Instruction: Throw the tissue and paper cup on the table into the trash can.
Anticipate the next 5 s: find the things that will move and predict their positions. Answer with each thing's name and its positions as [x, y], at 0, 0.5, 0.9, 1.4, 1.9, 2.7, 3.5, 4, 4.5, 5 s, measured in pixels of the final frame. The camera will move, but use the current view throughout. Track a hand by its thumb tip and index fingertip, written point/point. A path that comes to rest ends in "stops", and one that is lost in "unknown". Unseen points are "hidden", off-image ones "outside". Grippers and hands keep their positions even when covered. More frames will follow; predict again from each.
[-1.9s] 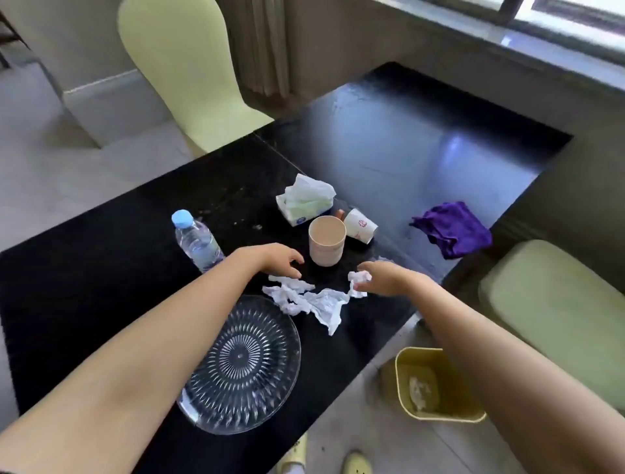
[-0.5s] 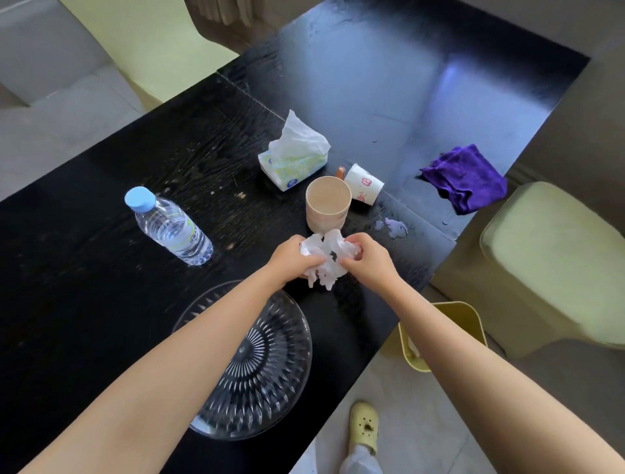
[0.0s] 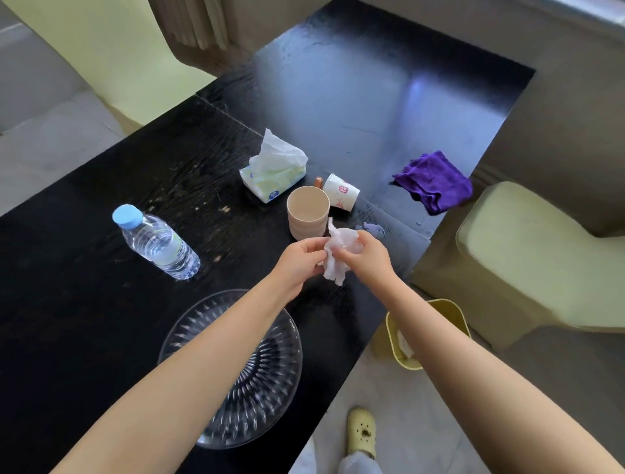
crumpled white tissue: [339, 251] [362, 210] [355, 174] [317, 195] [342, 152] [522, 231] [446, 301] [406, 326] stops
white paper cup with red logo: [341, 193] [341, 193] [341, 193] [331, 194] [372, 150] [518, 259] [453, 315] [415, 331] [409, 335] [409, 335]
left hand: [326, 257]/[336, 244] [358, 210]/[358, 204] [349, 176]/[357, 172] [310, 198]/[318, 190] [342, 156]/[338, 156] [509, 224]/[494, 233] [398, 295]/[387, 267] stops
right hand: [334, 245]/[345, 247] [362, 209]/[363, 210] [366, 160]/[351, 162] [334, 206]/[343, 187] [375, 170]/[377, 141] [486, 266]/[506, 234] [447, 324]/[453, 316] [413, 336]/[427, 336] [412, 331]/[421, 321] [422, 297]/[420, 292]

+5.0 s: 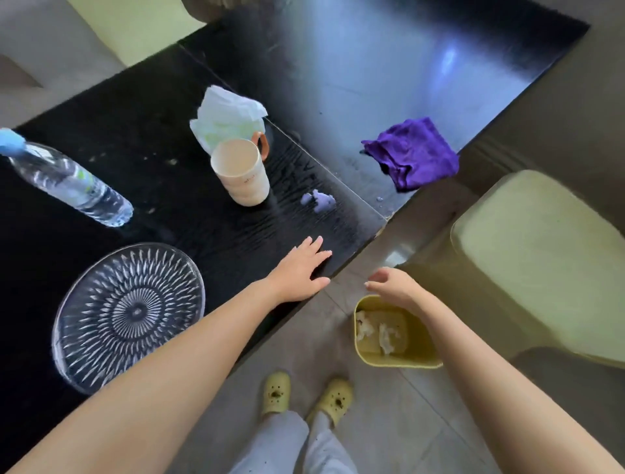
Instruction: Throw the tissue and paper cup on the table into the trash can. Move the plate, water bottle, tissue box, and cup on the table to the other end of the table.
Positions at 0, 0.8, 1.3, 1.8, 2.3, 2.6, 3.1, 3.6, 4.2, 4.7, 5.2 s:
clear patterned glass plate: [132, 315] [138, 316] [145, 290] [146, 218] [214, 96] [304, 7] [377, 5] [357, 57] [352, 59] stops
water bottle with blue cap: [70, 184] [70, 184] [70, 184] [87, 176] [98, 104] [181, 23] [291, 29] [293, 47] [291, 41] stops
green and white tissue pack: [227, 119] [227, 119] [227, 119] [227, 119] [227, 119] [227, 119] [227, 119] [227, 119] [227, 119] [229, 120] [277, 72]
left hand: [328, 277]/[328, 247] [75, 312]/[66, 298] [71, 286]/[71, 282] [73, 166]/[53, 143] [84, 79]/[70, 50] outside outside [306, 22]/[281, 14] [206, 108]/[181, 105] [214, 128]/[215, 128] [245, 117]/[226, 114]
right hand: [364, 283]/[368, 279] [191, 281]/[200, 288] [184, 240]/[178, 251] [204, 163]/[190, 179] [291, 69]/[274, 74] outside [416, 28]/[414, 16] [385, 78]/[379, 76] [330, 108]/[324, 111] [256, 114]/[260, 117] [299, 75]/[300, 77]

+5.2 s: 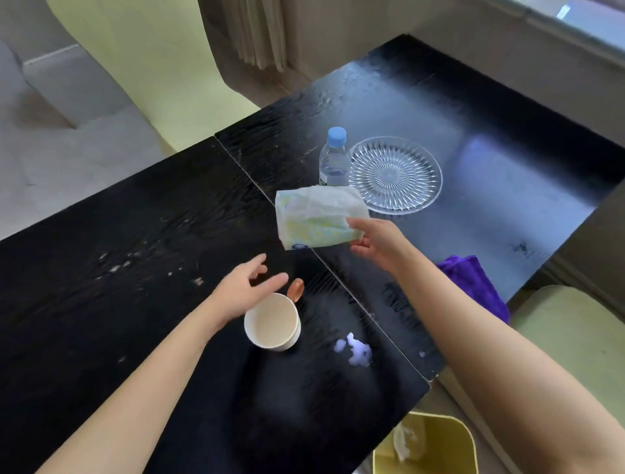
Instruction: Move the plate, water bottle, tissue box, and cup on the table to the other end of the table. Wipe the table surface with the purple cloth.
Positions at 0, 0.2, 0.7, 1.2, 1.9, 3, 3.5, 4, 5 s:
green and white tissue pack: [321, 217] [359, 222] [507, 220] [548, 209] [528, 202] stops
beige mug with orange handle: [272, 322] [281, 319] [339, 284] [469, 209] [468, 193] stops
purple cloth: [473, 283] [473, 283] [473, 283] [473, 283] [470, 299] [446, 306] [356, 375] [348, 324] [333, 255]
left hand: [285, 275]/[262, 251] [304, 335]/[272, 279] [361, 285]/[336, 246] [495, 209]/[470, 187] [459, 263]/[445, 245] [288, 295]/[282, 272] [291, 294]/[284, 271] [290, 292]/[287, 269] [272, 288]/[271, 268]
right hand: [345, 222]/[345, 225] [382, 229]/[382, 232] [521, 239]/[523, 239] [560, 222]/[560, 223] [501, 279]/[510, 281] [433, 306]/[434, 284] [335, 389]/[340, 357] [330, 334]/[332, 305] [320, 257]/[317, 241]

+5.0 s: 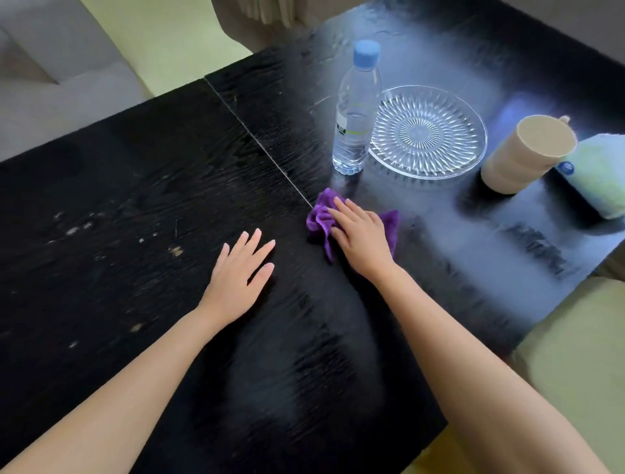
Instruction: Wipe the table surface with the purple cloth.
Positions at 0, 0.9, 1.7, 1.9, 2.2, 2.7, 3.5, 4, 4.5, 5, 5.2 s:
purple cloth: [350, 225] [172, 352] [293, 343] [217, 449] outside [349, 468] [63, 414] outside outside hidden hidden
left hand: [269, 264]/[270, 239] [133, 426]/[118, 377] [133, 448]/[117, 393] [134, 445]/[120, 392] outside/[102, 459] outside outside outside outside outside outside
right hand: [332, 228]/[328, 208] [174, 354]/[170, 324] [298, 333]/[302, 305] [222, 435]/[223, 400] outside [352, 435]/[362, 399] [86, 382]/[83, 351] outside outside outside unknown

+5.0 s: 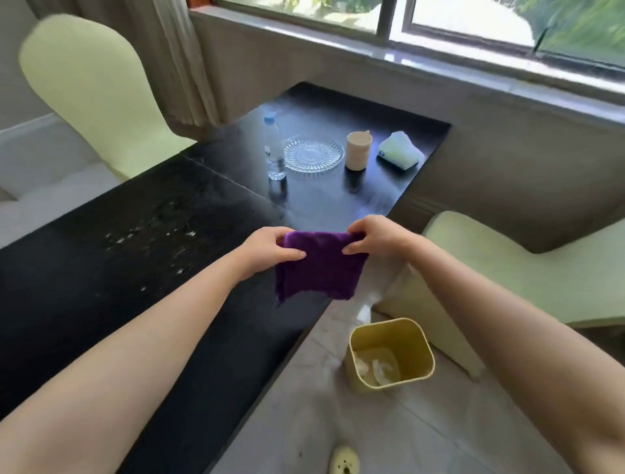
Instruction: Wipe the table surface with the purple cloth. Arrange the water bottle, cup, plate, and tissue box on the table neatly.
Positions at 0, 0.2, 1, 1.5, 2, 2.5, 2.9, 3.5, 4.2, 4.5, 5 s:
water bottle with blue cap: [274, 149] [274, 149] [274, 149] [274, 149] [274, 149] [271, 149] [265, 154] [176, 212] [143, 244] stops
beige mug with orange handle: [358, 150] [358, 150] [358, 150] [358, 150] [358, 150] [358, 151] [342, 147] [250, 186] [194, 263] [191, 270] [195, 258]
purple cloth: [319, 264] [367, 214] [382, 211] [363, 214] stops
left hand: [304, 256]/[308, 244] [341, 206]/[340, 202] [359, 215]/[360, 212] [341, 217]/[340, 219] [304, 171]/[274, 170] [283, 152]/[264, 143] [277, 155]/[255, 150] [191, 211]/[158, 210] [157, 238]/[122, 252] [156, 265]/[171, 269] [173, 237]/[168, 231]
right hand: [343, 251]/[351, 250] [390, 202]/[404, 198] [389, 185]/[396, 191] [368, 190]/[368, 192] [359, 166]/[373, 159] [348, 156]/[361, 148] [334, 152]/[346, 143] [247, 199]/[248, 180] [192, 286]/[198, 249] [205, 290]/[204, 263] [234, 266]/[235, 258]

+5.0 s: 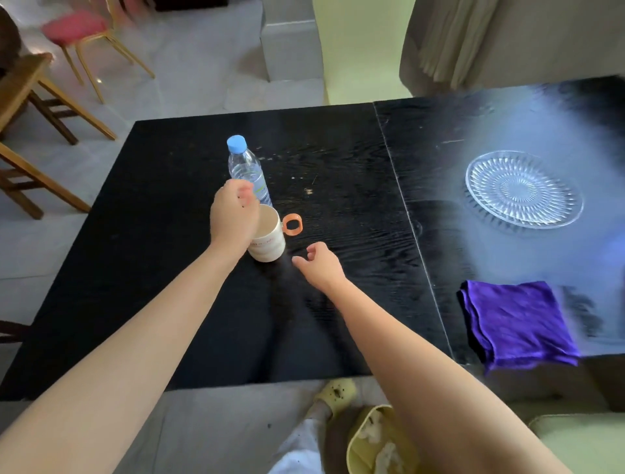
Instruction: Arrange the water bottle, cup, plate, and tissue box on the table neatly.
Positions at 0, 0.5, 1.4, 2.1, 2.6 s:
clear patterned glass plate: [522, 189] [522, 189] [517, 189] [506, 191] [425, 176]
green and white tissue pack: outside outside outside outside [539, 193]
left hand: [247, 194]/[252, 184] [511, 220]/[495, 222] [497, 193]/[482, 187] [480, 197]/[479, 191] [402, 199]/[394, 189]
right hand: [293, 258]/[308, 249] [540, 279]/[541, 287] outside outside [549, 215]/[551, 218]

